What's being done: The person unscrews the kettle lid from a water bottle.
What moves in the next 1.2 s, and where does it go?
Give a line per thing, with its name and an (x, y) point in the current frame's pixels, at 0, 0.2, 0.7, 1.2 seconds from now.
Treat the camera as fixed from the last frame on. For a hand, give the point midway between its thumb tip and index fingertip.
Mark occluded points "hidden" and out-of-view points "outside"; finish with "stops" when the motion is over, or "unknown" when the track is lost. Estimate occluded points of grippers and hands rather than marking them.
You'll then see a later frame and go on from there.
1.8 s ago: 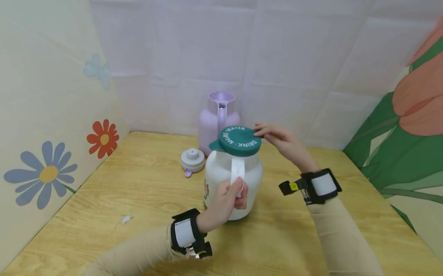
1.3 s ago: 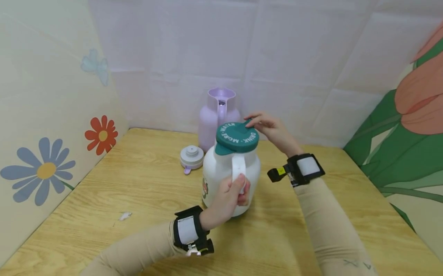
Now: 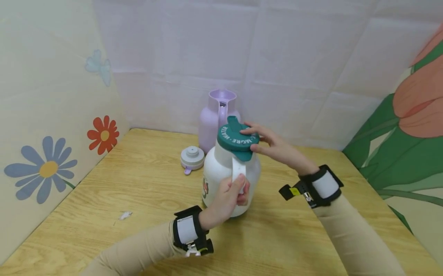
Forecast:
left hand: (254, 185) (254, 185) (221, 146) (239, 119)
right hand: (253, 139) (254, 139) (268, 164) (241, 196)

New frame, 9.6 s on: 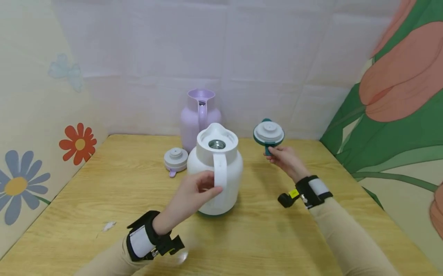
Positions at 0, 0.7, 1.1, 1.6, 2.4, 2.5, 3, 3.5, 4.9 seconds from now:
green and white kettle lid: (269, 133) (269, 162) (271, 164) (271, 166) stops
white kettle with green base: (215, 173) (216, 173) (216, 172) (215, 173) (215, 173) (215, 172) (215, 173) (215, 172) (254, 128)
left hand: (232, 184) (232, 186) (232, 185) (232, 186) (232, 185) (232, 185) (227, 195) (226, 207) (221, 194)
right hand: (276, 149) (281, 174) (283, 176) (285, 181) (287, 179) (289, 172) (265, 146) (220, 187) (266, 141)

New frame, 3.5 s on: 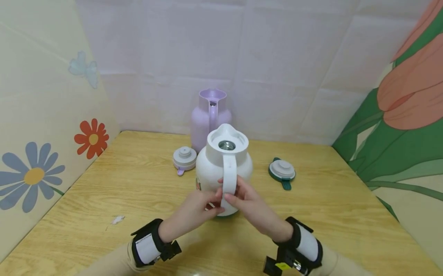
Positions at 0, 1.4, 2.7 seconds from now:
white kettle with green base: (224, 173) (265, 130) (263, 128)
left hand: (234, 209) (229, 195) (202, 209)
right hand: (228, 188) (278, 144) (277, 130)

